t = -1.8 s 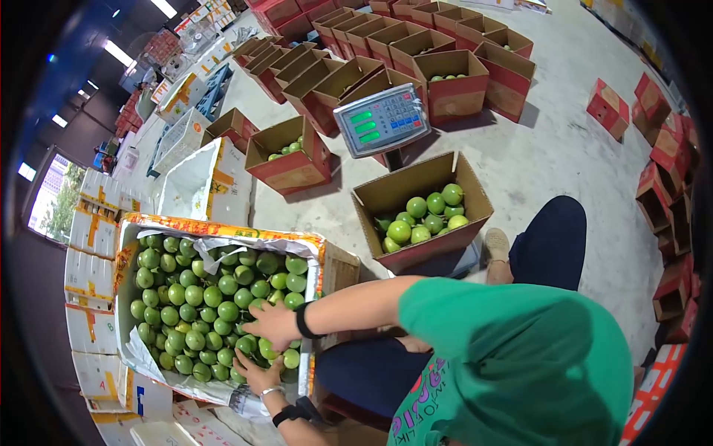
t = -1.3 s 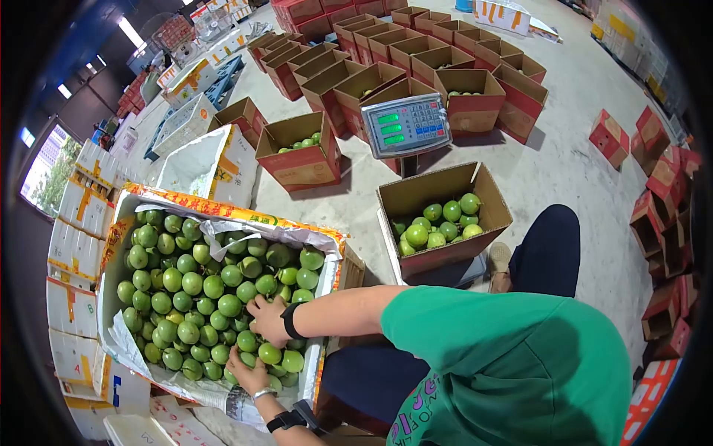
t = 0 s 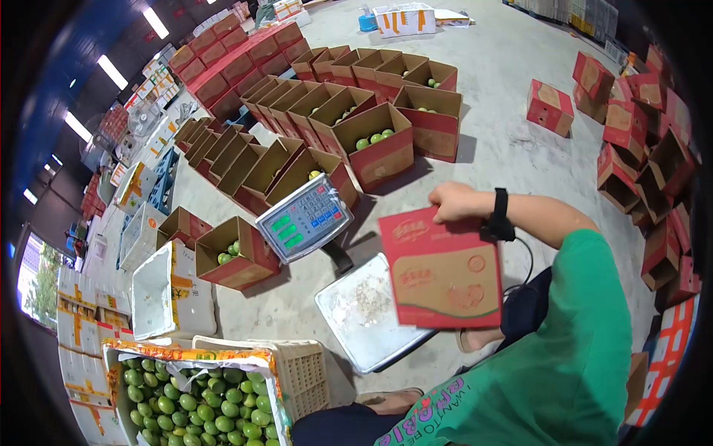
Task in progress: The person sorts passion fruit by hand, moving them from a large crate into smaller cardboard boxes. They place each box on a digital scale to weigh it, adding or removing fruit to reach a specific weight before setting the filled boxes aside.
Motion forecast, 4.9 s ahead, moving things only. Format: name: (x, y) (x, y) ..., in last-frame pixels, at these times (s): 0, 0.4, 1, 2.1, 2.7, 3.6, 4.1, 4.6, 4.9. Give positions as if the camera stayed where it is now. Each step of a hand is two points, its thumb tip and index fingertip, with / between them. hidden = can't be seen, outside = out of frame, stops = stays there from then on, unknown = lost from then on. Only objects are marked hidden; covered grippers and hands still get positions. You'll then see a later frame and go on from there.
red cardboard box with a few green fruit: hidden hidden hidden outside outside outside (377, 428) (362, 417) (362, 417)

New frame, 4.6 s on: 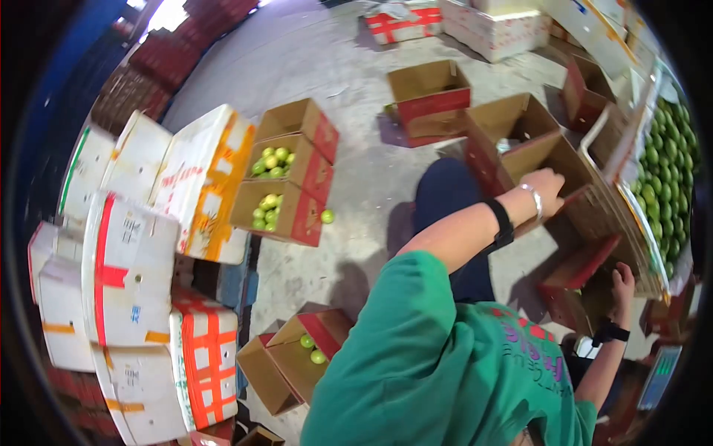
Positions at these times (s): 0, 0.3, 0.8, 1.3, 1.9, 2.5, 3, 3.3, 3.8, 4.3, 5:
red cardboard box of yellow-green passion fruit: (278, 212) (278, 212) (278, 213) (333, 240) (333, 240) (330, 233) (394, 218) (621, 141) (647, 381) (621, 379) (621, 379)
yellow-green passion fruit: (328, 216) (328, 216) (328, 216) (366, 229) (419, 246) hidden hidden hidden hidden hidden hidden
left hand: (556, 200)/(552, 188) (372, 127)/(365, 125) (292, 220)/(290, 220) (435, 226)/(432, 204) (413, 230)/(413, 223) (327, 261)/(326, 258) (382, 193)/(367, 183) (635, 212)/(658, 192) (640, 400)/(640, 405) (629, 380)/(639, 386) (623, 219)/(631, 209)
right hand: (616, 272)/(618, 262) (622, 252)/(622, 245) (578, 230)/(576, 226) (551, 211)/(546, 203) (570, 241)/(565, 234) (569, 239)/(560, 228) (596, 265)/(595, 254) (625, 282)/(624, 259) (611, 419)/(620, 399) unknown

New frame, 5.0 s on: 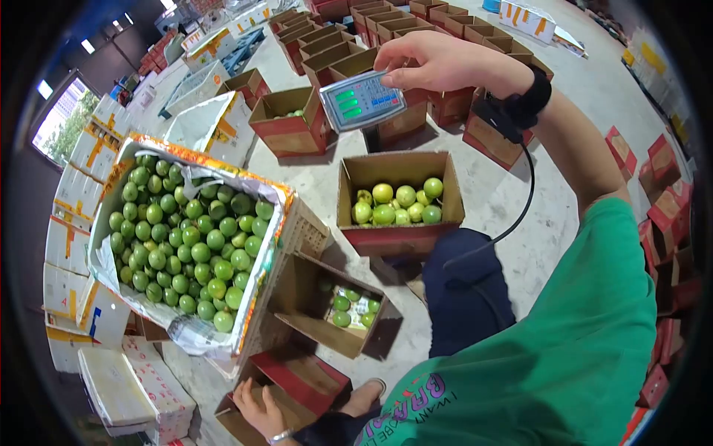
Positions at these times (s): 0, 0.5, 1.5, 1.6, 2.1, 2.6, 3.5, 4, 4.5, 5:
red cardboard box of yellow-green passion fruit: (401, 204) (401, 204) (411, 191) (417, 178) (463, 130) hidden hidden hidden hidden hidden
left hand: (266, 386)/(250, 378) (307, 403)/(293, 394) (318, 354)/(307, 344) (319, 361)/(310, 353) (286, 387)/(277, 381) outside outside outside outside outside
right hand: (387, 87)/(382, 77) (380, 222)/(371, 204) (408, 227)/(410, 220) (419, 200)/(420, 193) (470, 99)/(468, 90) (433, 151)/(434, 132) (264, 247)/(265, 241) outside outside outside

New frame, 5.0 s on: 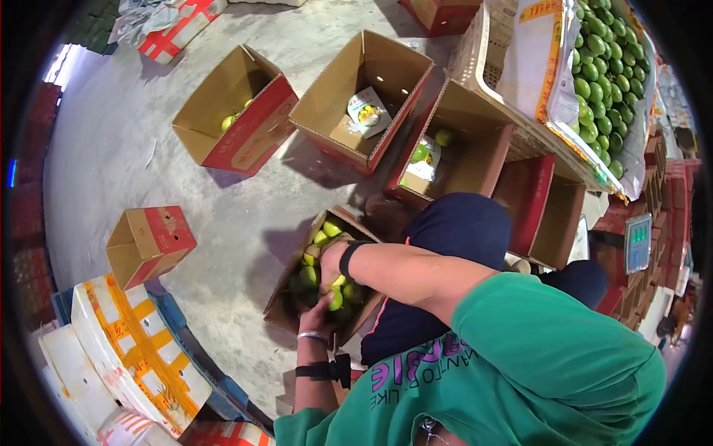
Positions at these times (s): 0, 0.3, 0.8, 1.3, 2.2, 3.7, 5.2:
red cardboard box of yellow-green passion fruit: (329, 277) (329, 277) (329, 277) (329, 277) (329, 277) (315, 265) (598, 285)
handful of yellow-green passion fruit: (329, 284) (333, 288) (318, 293) (322, 300) (324, 332) (430, 127) hidden
left hand: (329, 295)/(323, 288) (323, 289)/(323, 283) (292, 296)/(315, 276) (292, 305)/(311, 282) (284, 334)/(298, 310) (336, 307)/(328, 307) (633, 269)/(646, 270)
right hand: (328, 294)/(313, 253) (319, 283)/(318, 247) (306, 294)/(308, 276) (309, 300)/(321, 280) (305, 333)/(312, 306) (572, 217)/(561, 206) (630, 362)/(630, 363)

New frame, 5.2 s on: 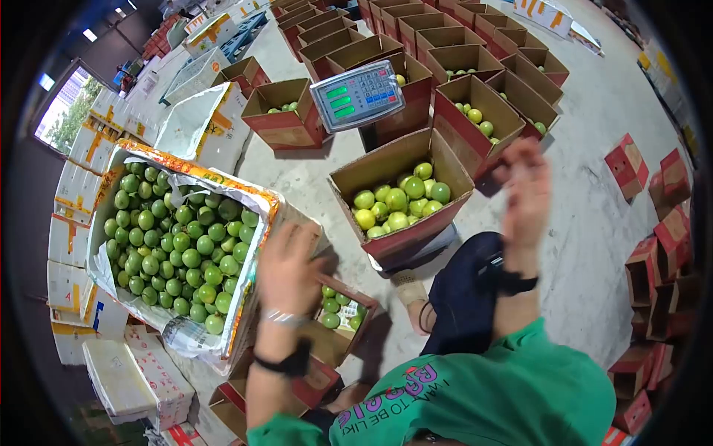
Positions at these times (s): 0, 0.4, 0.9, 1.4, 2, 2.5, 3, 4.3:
pair of yellow-green passion fruit: hidden hidden hidden hidden (392, 241) (395, 210) (286, 343) hidden
left hand: (313, 265)/(309, 228) (211, 401)/(195, 392) (253, 432)/(235, 422) (353, 442)/(337, 439) (362, 411)/(345, 407) (365, 426)/(349, 423) (341, 418)/(326, 412) (358, 427)/(344, 423)
right hand: (514, 167)/(521, 146) (457, 119)/(453, 105) (387, 207)/(390, 176) (386, 233)/(385, 218) (375, 255)/(373, 247) (381, 206)/(379, 218) (268, 339)/(268, 331) (428, 207)/(410, 203)

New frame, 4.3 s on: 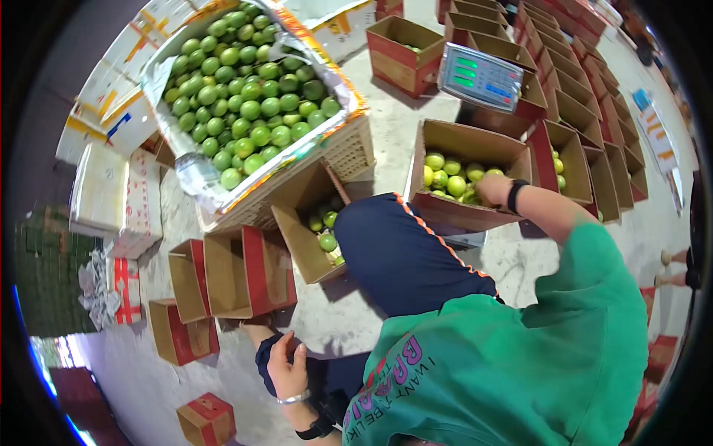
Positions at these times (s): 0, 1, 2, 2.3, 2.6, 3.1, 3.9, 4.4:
red cardboard box of yellow-green passion fruit: (468, 176) (480, 168) (591, 118) hidden hidden hidden hidden hidden
open red and brown cardboard box: (206, 420) (206, 420) (206, 420) (206, 420) (206, 420) (194, 422) (238, 392) (243, 393)
open red cardboard box with yellowish fruit: (183, 331) (183, 331) (183, 331) (183, 331) (183, 331) (183, 331) (236, 342) (275, 338)
left hand: (300, 348)/(290, 337) (306, 331)/(296, 320) (268, 316)/(255, 314) (254, 297)/(242, 295) (184, 388)/(179, 390) (196, 421)/(187, 426) (248, 425)/(248, 424) (264, 424)/(263, 424)
right hand: (484, 202)/(470, 189) (479, 202)/(486, 196) (599, 82)/(608, 80) (430, 47)/(423, 38) (276, 145)/(264, 144) (166, 330)/(157, 328) (230, 339)/(230, 340) (287, 335)/(283, 335)

